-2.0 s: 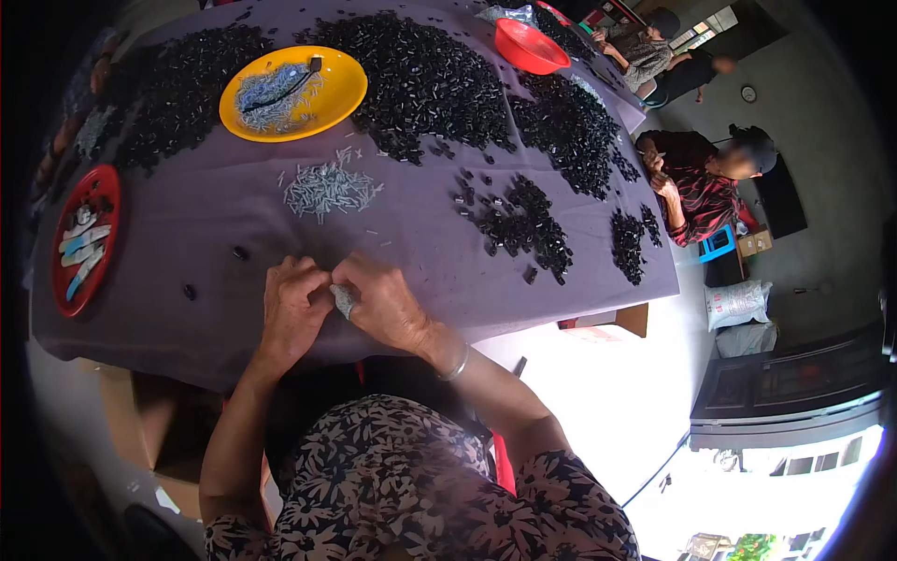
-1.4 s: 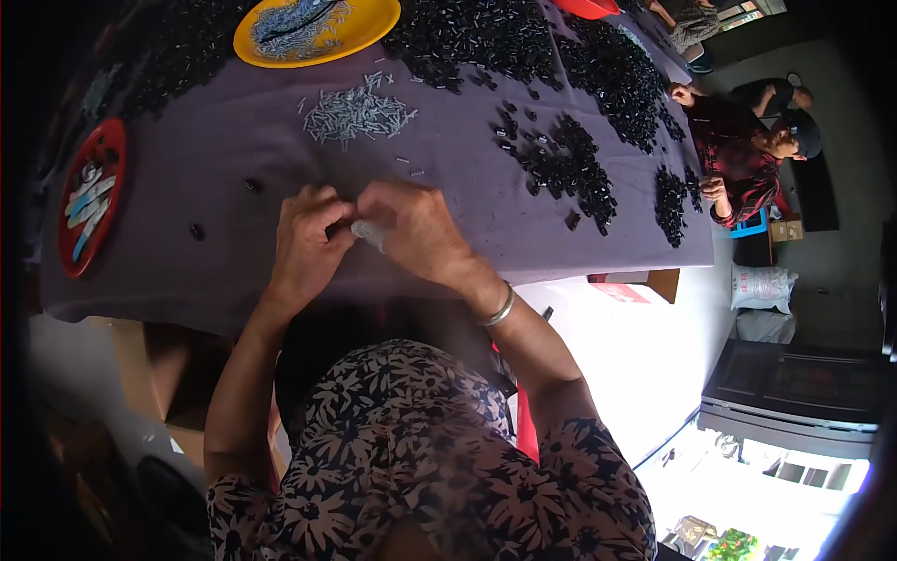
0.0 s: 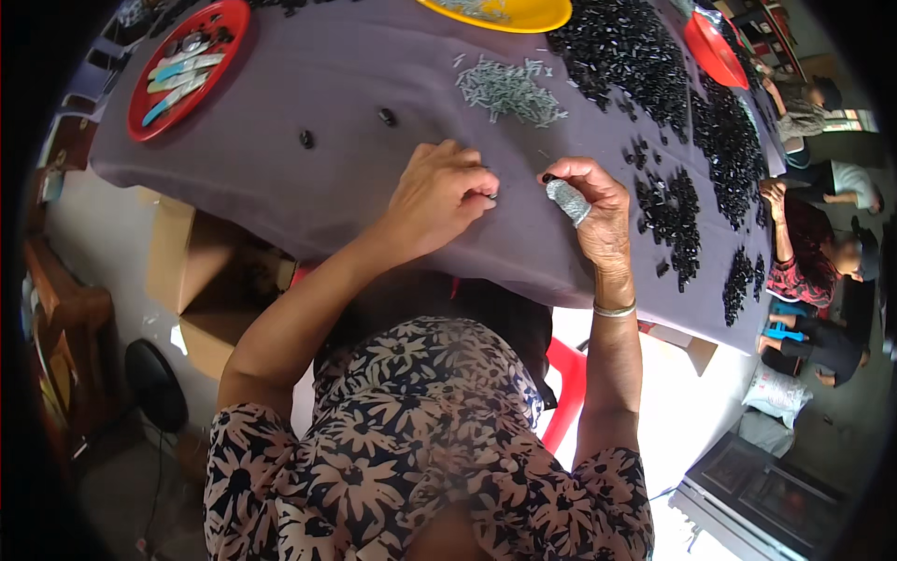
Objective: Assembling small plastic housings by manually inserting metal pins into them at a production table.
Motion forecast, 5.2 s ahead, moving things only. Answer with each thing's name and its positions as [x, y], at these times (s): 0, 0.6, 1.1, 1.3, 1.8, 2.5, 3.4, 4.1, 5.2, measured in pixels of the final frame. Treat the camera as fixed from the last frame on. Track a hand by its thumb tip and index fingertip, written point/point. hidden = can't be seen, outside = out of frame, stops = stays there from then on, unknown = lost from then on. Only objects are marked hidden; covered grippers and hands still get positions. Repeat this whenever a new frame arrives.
small black plastic housing: [489, 196] [493, 191] [478, 201] [469, 200] [467, 192] [441, 183] hidden [341, 100] [341, 100]
left hand: [485, 203]/[485, 196] [488, 201]/[482, 193] [475, 206]/[468, 199] [470, 199]/[467, 191] [471, 204]/[465, 194] [459, 198]/[454, 186] [343, 130]/[340, 117] [533, 209]/[533, 142] [693, 550]/[760, 474]
right hand: [546, 189]/[550, 172] [507, 196]/[504, 179] [496, 200]/[496, 195] [490, 204]/[494, 202] [488, 200]/[481, 186] [467, 197]/[468, 199] unknown

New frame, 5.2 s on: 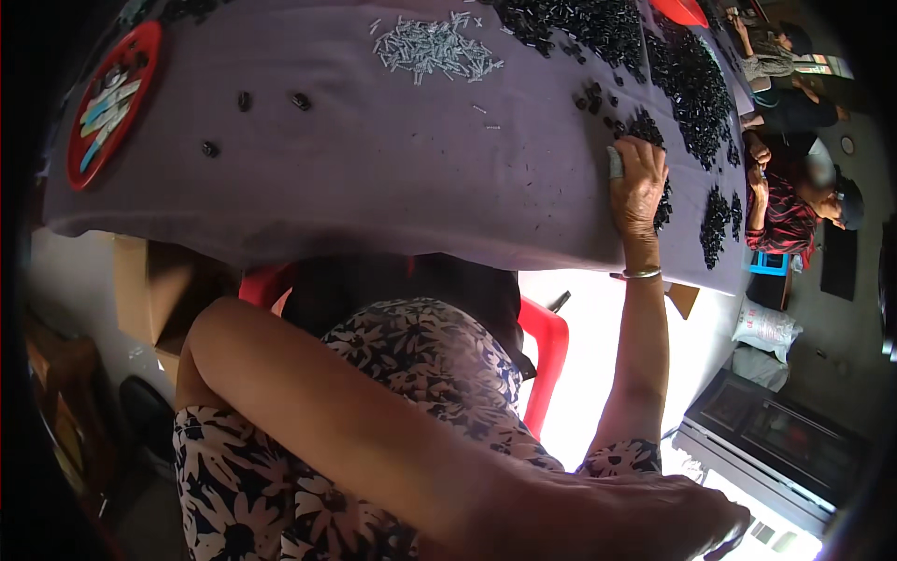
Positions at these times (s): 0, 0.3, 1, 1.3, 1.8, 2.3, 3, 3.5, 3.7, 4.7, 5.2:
small pile of black plastic parts: [646, 157] [647, 153] [648, 164] [630, 156] [639, 161] [630, 159] [635, 161] [638, 157] [639, 159] [646, 168] [652, 178]
left hand: outside/[761, 471] outside/[725, 435] [423, 226]/[432, 210] [425, 216]/[432, 201] [424, 219]/[430, 202] [548, 340]/[607, 316] [622, 398]/[620, 406] [339, 190]/[345, 168] [309, 167]/[309, 149] [307, 156]/[306, 144] [314, 161]/[312, 147]
right hand: [614, 152]/[617, 142] [633, 152]/[642, 146] [546, 144]/[588, 116] [610, 138]/[644, 130] [539, 174]/[586, 136] [536, 197]/[585, 162] [537, 164]/[586, 131] [682, 179]/[676, 158] [717, 173]/[696, 151] [538, 115]/[553, 102] [632, 134]/[637, 126]

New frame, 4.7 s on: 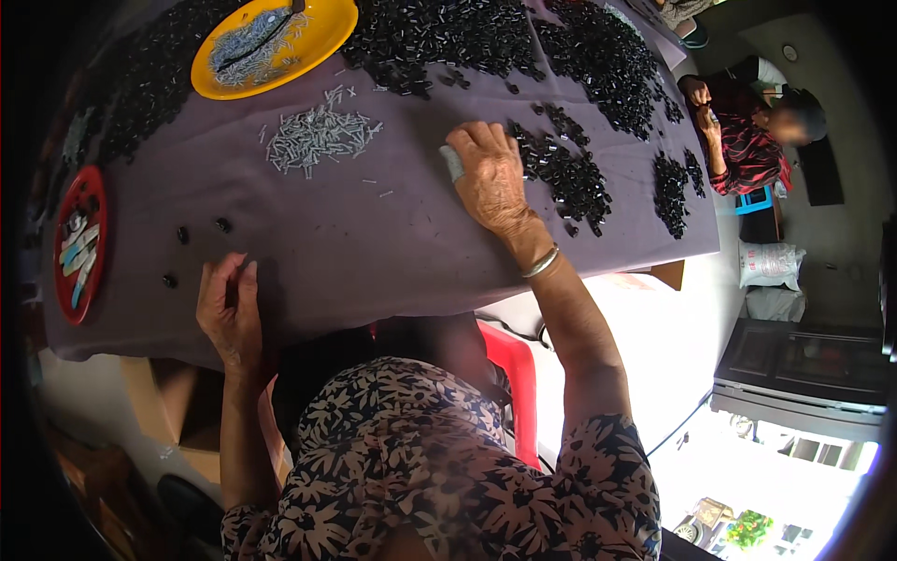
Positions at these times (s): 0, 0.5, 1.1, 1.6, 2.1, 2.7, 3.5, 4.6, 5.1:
small pile of black plastic parts: [563, 171] [585, 173] [588, 175] [591, 160] stops
handful of black plastic parts: hidden hidden hidden hidden hidden [505, 63] [468, 120] [481, 131] [478, 128]
left hand: [248, 266]/[244, 256] [255, 269]/[248, 258] [244, 266]/[240, 258] [256, 278]/[253, 266] [425, 416]/[455, 386] [396, 356]/[398, 340] [386, 342]/[385, 328] [329, 253]/[327, 247] [328, 256]/[328, 250]
right hand: [443, 156]/[454, 138] [553, 136]/[555, 126] [546, 113]/[550, 103] [532, 202]/[542, 169] [543, 165]/[561, 140] [508, 57]/[532, 51] [453, 168]/[475, 124] [469, 196]/[494, 152] [516, 232]/[532, 218]

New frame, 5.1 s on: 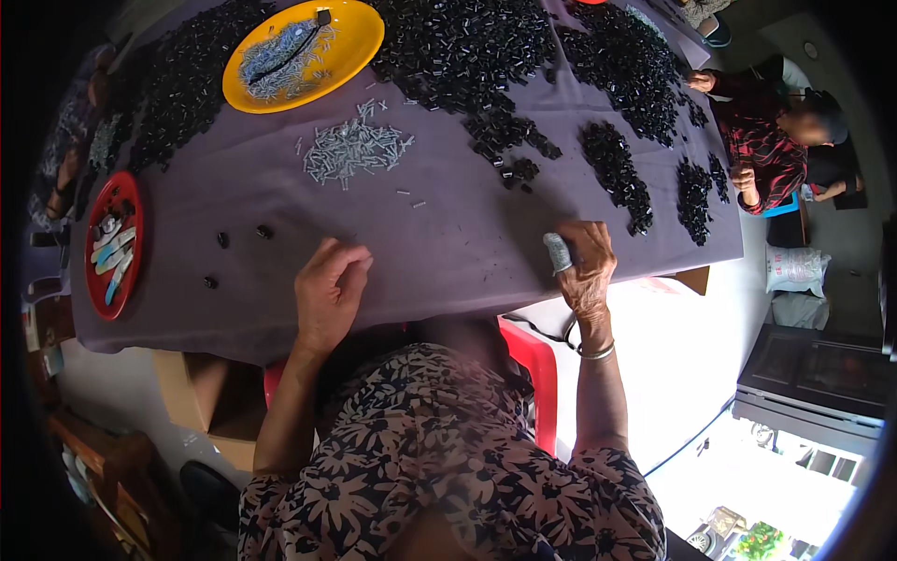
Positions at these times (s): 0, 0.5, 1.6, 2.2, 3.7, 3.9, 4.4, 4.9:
left hand: [365, 260]/[364, 255] [364, 260]/[363, 255] [389, 254]/[386, 240] [383, 257]/[381, 236] [388, 254]/[388, 248] [386, 252]/[389, 247] [384, 251]/[387, 246] [374, 260]/[369, 250]
right hand: [541, 239]/[557, 225] [511, 221]/[536, 186] [501, 178]/[485, 163] [389, 254]/[378, 242] [401, 243]/[402, 237] [401, 245]/[402, 239] [399, 238]/[399, 233] [377, 253]/[375, 247]

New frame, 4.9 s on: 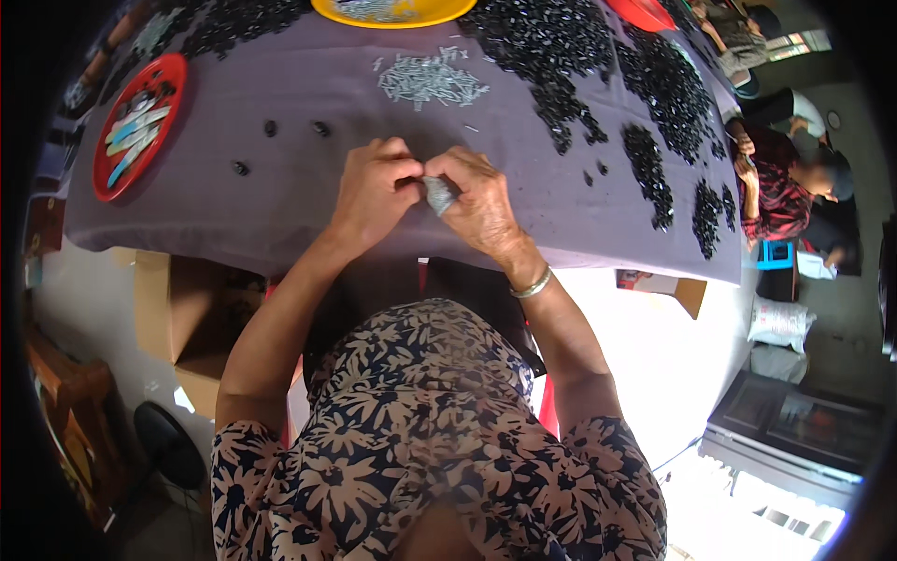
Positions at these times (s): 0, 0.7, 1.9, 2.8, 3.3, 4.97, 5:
small black plastic housing: [422, 180] [417, 173] [434, 182] [439, 181] [440, 179] [422, 182] [428, 178]
small black plastic part: [603, 167] [603, 167] [607, 171] [542, 162] [448, 164] hidden hidden
left hand: [421, 188]/[419, 176] [409, 180]/[414, 171] [432, 189]/[430, 179] [441, 188]/[439, 179] [439, 186]/[438, 175] [435, 187]/[430, 180] [435, 188]/[429, 181]
right hand: [429, 180]/[432, 169] [430, 177]/[430, 169] [605, 177]/[612, 169] [567, 154]/[559, 146] [466, 172]/[455, 154] [445, 183]/[430, 174] [447, 181]/[433, 172]

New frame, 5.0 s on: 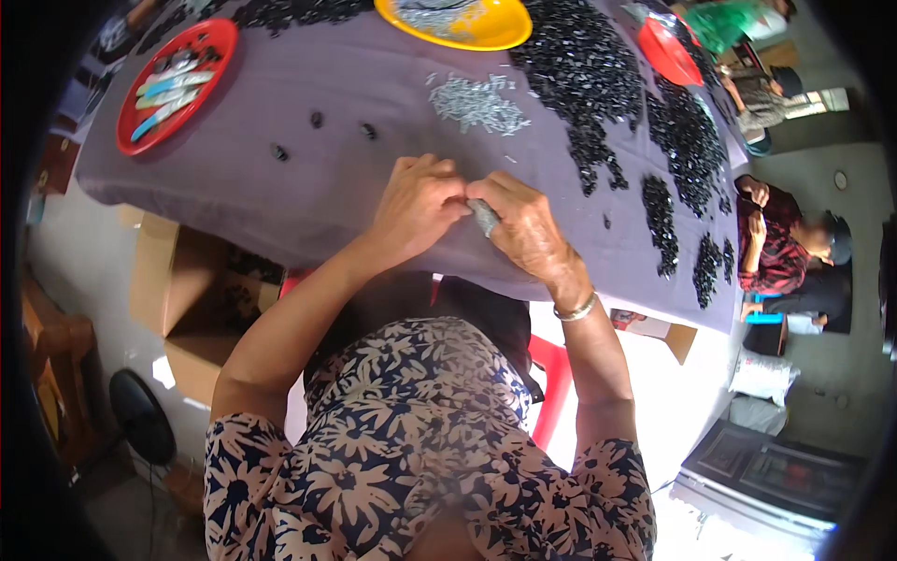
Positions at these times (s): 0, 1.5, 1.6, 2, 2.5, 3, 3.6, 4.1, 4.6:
small black plastic housing: [465, 201] [445, 192] [444, 195] [444, 208] [393, 169] [336, 128] stops
small black plastic part: [607, 222] [607, 222] [607, 222] [607, 222] [607, 222] [601, 221] [581, 215] [464, 201] [461, 197]
left hand: [468, 210]/[463, 203] [451, 210]/[446, 196] [452, 212]/[448, 197] [443, 219]/[446, 210] [356, 144]/[358, 130] [399, 152]/[407, 128] [431, 181]/[435, 168] [465, 220]/[474, 181] [455, 207]/[462, 193]
right hand: [482, 206]/[472, 195] [448, 208]/[448, 196] [449, 211]/[449, 199] [463, 215]/[451, 208] [602, 243]/[608, 237] [609, 230]/[612, 219] [572, 217]/[581, 211] [477, 214]/[474, 200] [511, 168]/[515, 153]

